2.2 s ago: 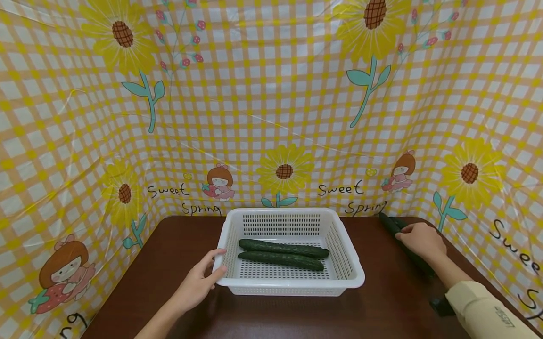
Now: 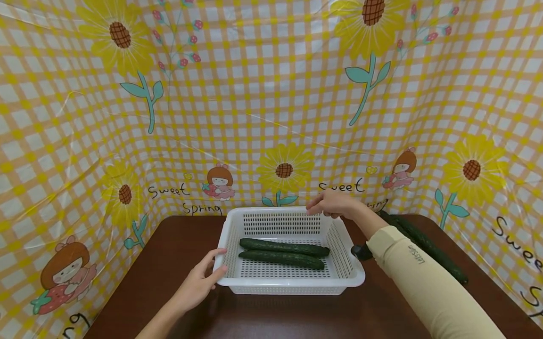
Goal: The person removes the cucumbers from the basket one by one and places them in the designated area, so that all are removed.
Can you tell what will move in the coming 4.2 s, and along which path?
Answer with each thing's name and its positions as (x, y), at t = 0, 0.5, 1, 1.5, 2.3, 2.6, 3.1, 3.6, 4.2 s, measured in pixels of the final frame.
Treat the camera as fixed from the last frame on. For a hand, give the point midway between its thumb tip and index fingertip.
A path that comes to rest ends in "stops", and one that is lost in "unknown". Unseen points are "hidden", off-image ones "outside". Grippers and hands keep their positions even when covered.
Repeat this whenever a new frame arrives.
right hand: (320, 210) (308, 217) (303, 230) (306, 244) stops

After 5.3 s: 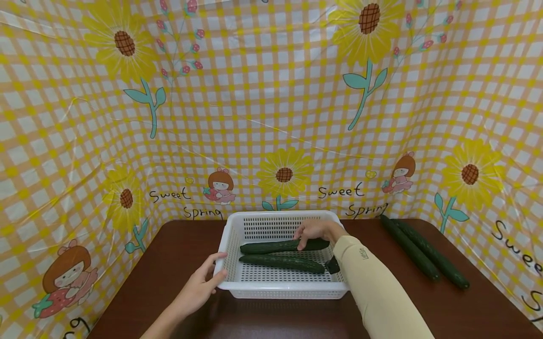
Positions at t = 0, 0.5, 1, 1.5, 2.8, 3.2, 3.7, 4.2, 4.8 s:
dark green cucumber: (284, 246) (284, 238) (288, 227) (296, 219) (340, 204) (355, 208) (372, 218) (386, 227) (395, 240)
right hand: (310, 244) (309, 236) (312, 224) (320, 217) (362, 207) (375, 210) (390, 219) (403, 229) (409, 243)

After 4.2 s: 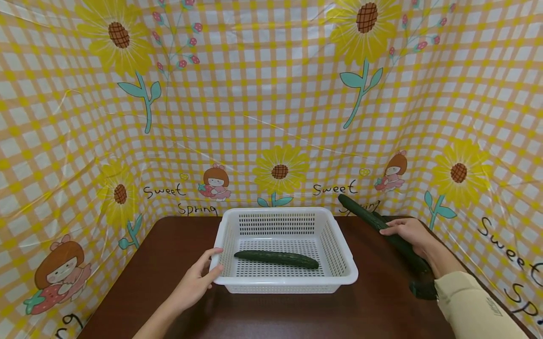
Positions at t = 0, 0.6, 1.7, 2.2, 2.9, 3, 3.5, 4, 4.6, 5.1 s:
dark green cucumber: (378, 224) (388, 236) (386, 241) stops
right hand: (395, 226) (400, 239) (400, 251) (405, 252) (404, 244) (404, 243) (395, 230) (372, 215) (346, 212) (325, 218)

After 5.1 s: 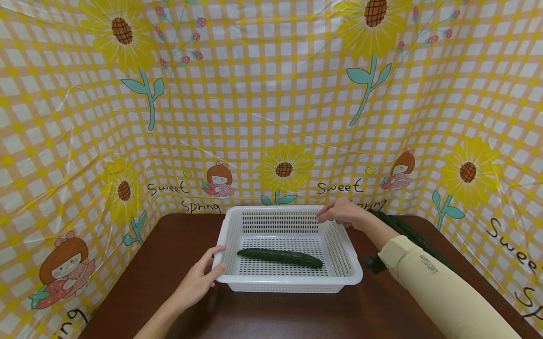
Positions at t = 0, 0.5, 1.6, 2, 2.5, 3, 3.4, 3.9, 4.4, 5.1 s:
right hand: (330, 217) (316, 219) (300, 240) (299, 245) (300, 251) (304, 256) (303, 253) (301, 246) (303, 246) (306, 247)

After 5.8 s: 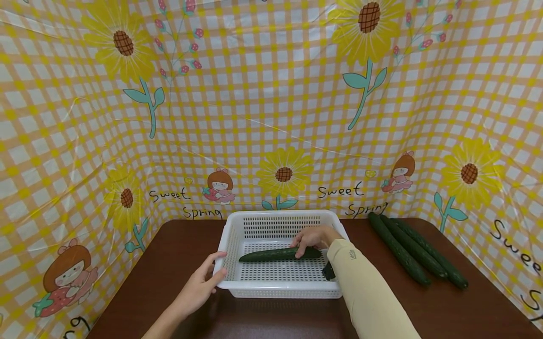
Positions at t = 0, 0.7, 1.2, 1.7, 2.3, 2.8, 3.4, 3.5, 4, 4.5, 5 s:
dark green cucumber: (280, 254) (282, 250) (284, 237) (287, 228) (297, 216) (313, 212) (333, 209) (336, 210) (350, 213) (362, 220) (371, 231)
right hand: (308, 251) (308, 247) (310, 234) (312, 224) (323, 215) (337, 209) (352, 210) (356, 211) (370, 215) (381, 223) (388, 234)

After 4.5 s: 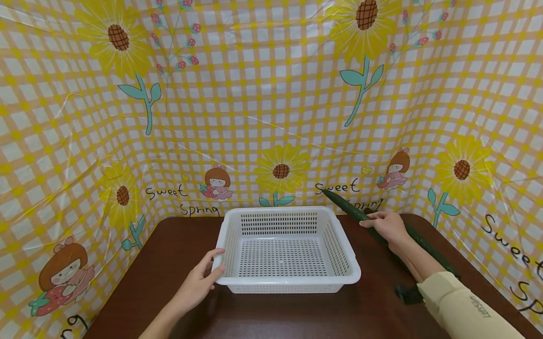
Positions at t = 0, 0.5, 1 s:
dark green cucumber: (358, 217) (367, 227) (372, 236)
right hand: (377, 219) (384, 230) (386, 245)

